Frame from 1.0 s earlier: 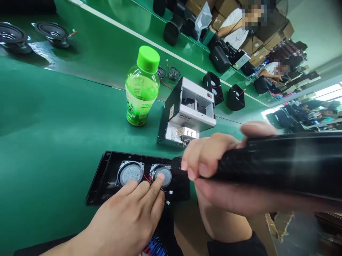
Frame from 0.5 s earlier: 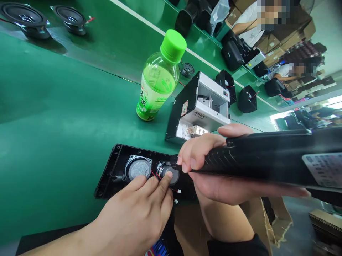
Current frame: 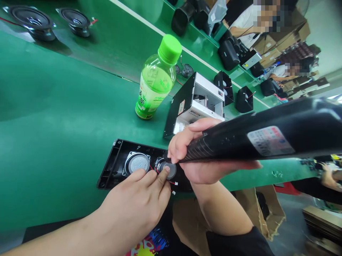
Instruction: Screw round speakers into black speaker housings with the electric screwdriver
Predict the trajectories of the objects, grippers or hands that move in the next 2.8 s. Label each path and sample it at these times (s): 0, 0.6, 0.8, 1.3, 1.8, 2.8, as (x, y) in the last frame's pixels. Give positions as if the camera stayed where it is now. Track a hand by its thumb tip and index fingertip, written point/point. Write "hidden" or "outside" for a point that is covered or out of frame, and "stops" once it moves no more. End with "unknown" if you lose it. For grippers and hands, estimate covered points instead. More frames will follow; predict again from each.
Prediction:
black electric screwdriver: (240, 139) (246, 136) hidden (337, 114) outside (335, 104)
left hand: (158, 191)/(168, 182) (171, 182)/(168, 177) (163, 173)/(160, 170) (141, 167)/(151, 165) (138, 168)/(152, 166) (138, 167)/(147, 167)

